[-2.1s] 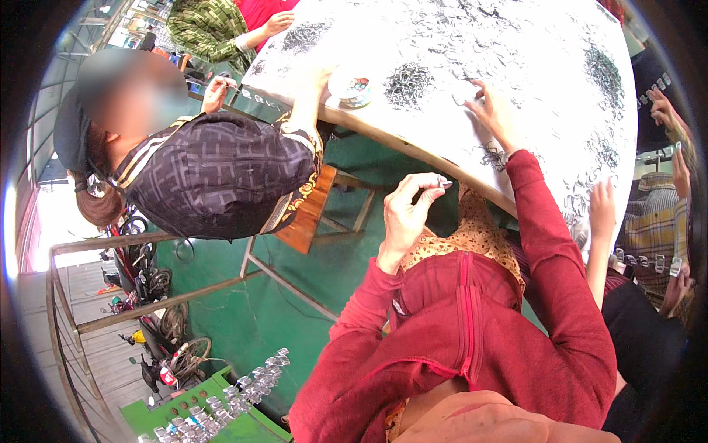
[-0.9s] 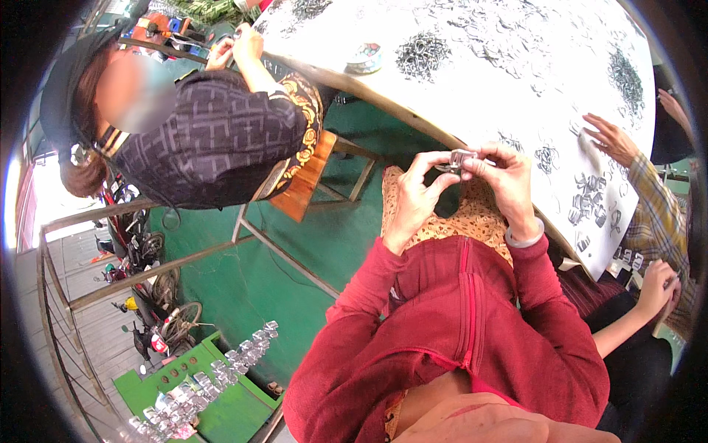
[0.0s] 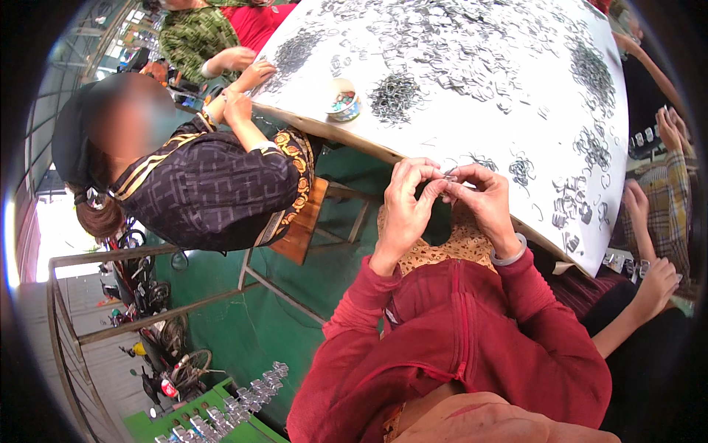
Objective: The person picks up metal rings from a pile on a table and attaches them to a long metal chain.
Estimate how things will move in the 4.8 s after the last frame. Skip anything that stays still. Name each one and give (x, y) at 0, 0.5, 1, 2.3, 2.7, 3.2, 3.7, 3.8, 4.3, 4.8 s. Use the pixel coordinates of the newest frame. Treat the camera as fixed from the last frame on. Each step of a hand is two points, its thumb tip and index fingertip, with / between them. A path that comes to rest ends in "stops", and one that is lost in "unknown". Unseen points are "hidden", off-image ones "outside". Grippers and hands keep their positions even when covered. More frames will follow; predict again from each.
metal chain of buckles and hooks: (448, 181) (442, 192) (440, 192) (435, 205) (440, 194) (442, 198) (437, 202) (434, 203) (431, 208) (420, 197)
silver metal buckle: hidden hidden hidden hidden hidden hidden hidden hidden (492, 112) (430, 194)
thin wire hook: hidden hidden hidden hidden (417, 118) (439, 186) hidden hidden hidden hidden
left hand: (442, 179)/(437, 174) (434, 182)/(434, 180) (429, 192)/(426, 190) (414, 133)/(412, 127) (414, 122)/(414, 120) (433, 198)/(432, 191) (431, 201)/(433, 198) (427, 202)/(430, 199) (412, 206)/(413, 202) (414, 204)/(417, 200)
right hand: (450, 186)/(448, 176) (455, 185)/(451, 175) (497, 105)/(503, 100) (447, 204)/(441, 197) (452, 198)/(447, 189) (454, 195)/(452, 186) (465, 176)/(462, 168) (491, 131)/(491, 132) (489, 114)/(488, 106) (429, 201)/(425, 188)

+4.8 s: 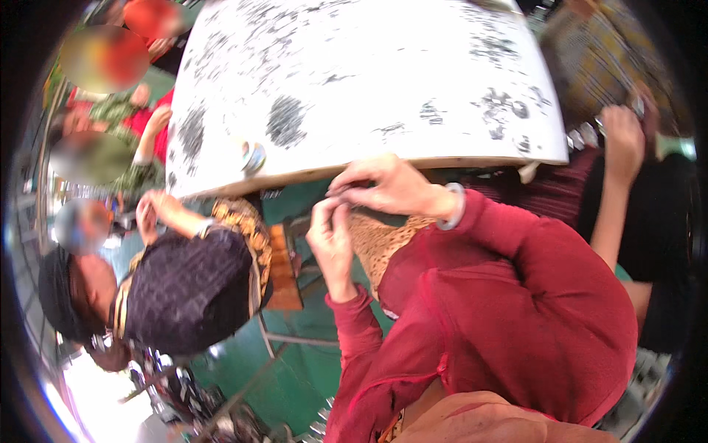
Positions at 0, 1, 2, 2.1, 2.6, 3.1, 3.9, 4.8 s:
metal chain of buckles and hooks: (342, 196) (350, 200) (343, 197) (344, 195) (349, 197) (357, 188) (360, 186) (364, 188)
silver metal buckle: hidden hidden hidden hidden (368, 90) (344, 177) hidden hidden
left hand: (343, 204)/(344, 199) (291, 103)/(294, 97) (339, 204)/(338, 199) (340, 204)/(340, 200) (342, 204)/(341, 201) (357, 193)/(349, 192) (319, 114)/(318, 112) (355, 192)/(355, 189)
right hand: (348, 195)/(338, 186) (358, 200)/(351, 193) (377, 92)/(374, 89) (375, 75)/(375, 71) (370, 94)/(364, 89) (356, 176)/(344, 166) (369, 182)/(360, 175) (362, 104)/(358, 100)

